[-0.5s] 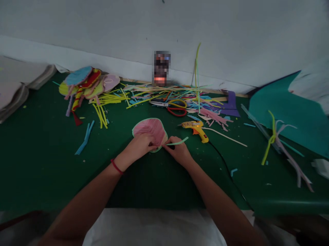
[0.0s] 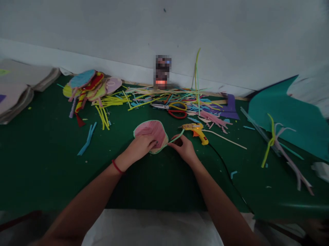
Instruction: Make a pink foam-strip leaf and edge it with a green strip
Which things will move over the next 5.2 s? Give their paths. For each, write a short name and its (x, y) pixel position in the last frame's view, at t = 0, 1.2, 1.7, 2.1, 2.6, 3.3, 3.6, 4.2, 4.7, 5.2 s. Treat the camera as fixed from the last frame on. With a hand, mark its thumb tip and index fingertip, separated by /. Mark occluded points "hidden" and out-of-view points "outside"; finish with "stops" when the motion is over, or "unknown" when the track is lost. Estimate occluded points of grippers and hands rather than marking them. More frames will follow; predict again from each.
pink leaf with green edging strip: (151, 136) (152, 137) (156, 133) (186, 116) (178, 120) (175, 130) (175, 129) (174, 129) (172, 132) (172, 133)
left hand: (155, 142)/(155, 145) (139, 129)/(140, 126) (136, 118)/(139, 117) (147, 123)/(149, 127) (159, 135)/(158, 135) (153, 136)/(153, 135) (152, 134)/(152, 132) (153, 129)/(151, 129) (151, 129)/(150, 131) (152, 131)/(152, 137)
right hand: (166, 143)/(171, 141) (164, 132)/(165, 132) (165, 135)/(163, 132) (177, 126)/(183, 117) (169, 133)/(173, 124) (183, 128)/(182, 125) (183, 126)/(182, 124) (181, 128)/(181, 126) (179, 127)/(177, 125) (178, 128)/(176, 127)

